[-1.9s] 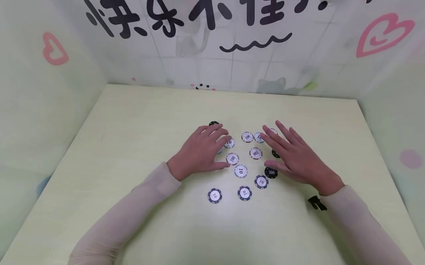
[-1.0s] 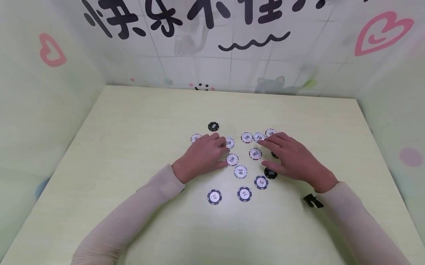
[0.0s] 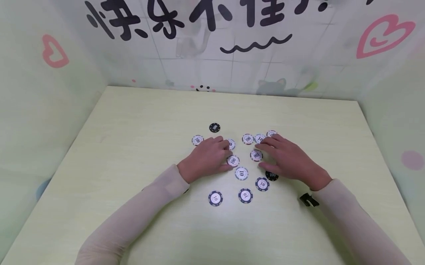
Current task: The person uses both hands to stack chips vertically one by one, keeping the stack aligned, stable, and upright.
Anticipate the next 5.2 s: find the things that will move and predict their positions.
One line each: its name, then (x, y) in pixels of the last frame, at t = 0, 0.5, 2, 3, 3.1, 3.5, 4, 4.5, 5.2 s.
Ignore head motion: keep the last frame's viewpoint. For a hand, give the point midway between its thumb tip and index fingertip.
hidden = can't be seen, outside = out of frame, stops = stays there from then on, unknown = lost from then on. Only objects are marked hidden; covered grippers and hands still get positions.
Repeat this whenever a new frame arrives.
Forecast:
white and red 100 chip: (233, 160) (232, 161) (224, 169) (226, 166) (226, 166) (226, 167) (225, 167) (223, 169) hidden
white and blue 10 chip: (242, 174) (242, 174) (242, 174) (242, 172) (242, 172) (242, 172) (239, 169) (233, 167) (225, 170)
left hand: (225, 162) (225, 162) (214, 168) (215, 167) (215, 168) (215, 167) (214, 168) (212, 169) (212, 172)
right hand: (252, 156) (243, 158) (229, 169) (236, 172) (236, 172) (236, 171) (233, 169) (227, 168) (220, 171)

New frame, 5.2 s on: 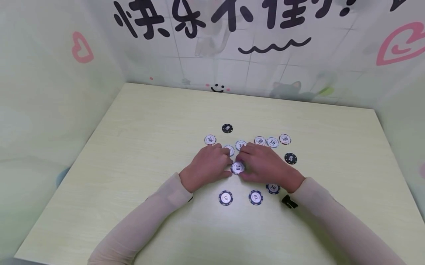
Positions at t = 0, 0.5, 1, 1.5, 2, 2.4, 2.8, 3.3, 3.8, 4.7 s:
right hand: (232, 168) (232, 168) (240, 164) (262, 153) stops

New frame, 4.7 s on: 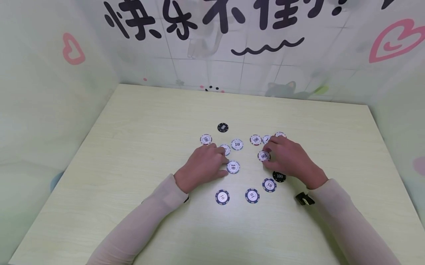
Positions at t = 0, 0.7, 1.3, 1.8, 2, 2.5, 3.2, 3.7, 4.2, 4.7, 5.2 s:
white and red 100 chip: (264, 156) (263, 157) (261, 158) (259, 157) (258, 157) (256, 157) (250, 159) (246, 161) (242, 163) (238, 165) (235, 166)
right hand: (259, 158) (260, 158) (257, 159) (255, 158) (255, 158) (252, 158) (246, 160) (242, 162) (237, 164) (233, 166) (230, 166)

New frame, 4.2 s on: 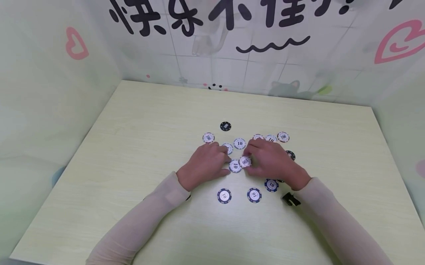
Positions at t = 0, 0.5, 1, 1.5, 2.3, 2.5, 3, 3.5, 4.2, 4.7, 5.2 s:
right hand: (240, 163) (236, 164) (233, 165) (232, 163) (232, 162) (238, 161) (264, 157) (282, 155) stops

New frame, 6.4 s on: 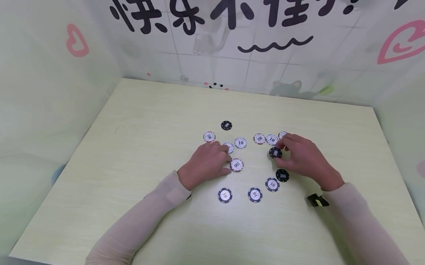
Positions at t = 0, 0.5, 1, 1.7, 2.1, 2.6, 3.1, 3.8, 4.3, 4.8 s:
black 100 chip: (276, 152) (270, 153) (265, 153) (258, 154) (254, 156) (249, 158) (244, 160) (239, 162) (237, 164) (237, 165)
right hand: (271, 154) (266, 154) (262, 154) (254, 155) (250, 156) (245, 158) (240, 160) (234, 162) stops

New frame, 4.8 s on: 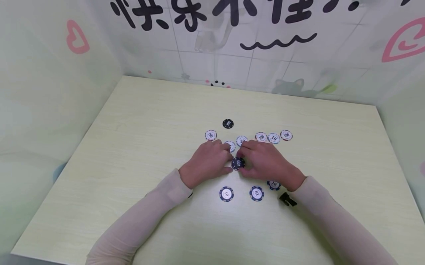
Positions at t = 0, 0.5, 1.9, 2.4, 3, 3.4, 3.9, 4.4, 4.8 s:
black 100 chip: (285, 176) (285, 176) (285, 176) (285, 176) (285, 174) (285, 173) (283, 170) (279, 166) (274, 163)
right hand: (233, 163) (233, 164) (280, 171) (280, 176) (279, 176) (278, 174) (278, 171) (274, 167) (268, 164)

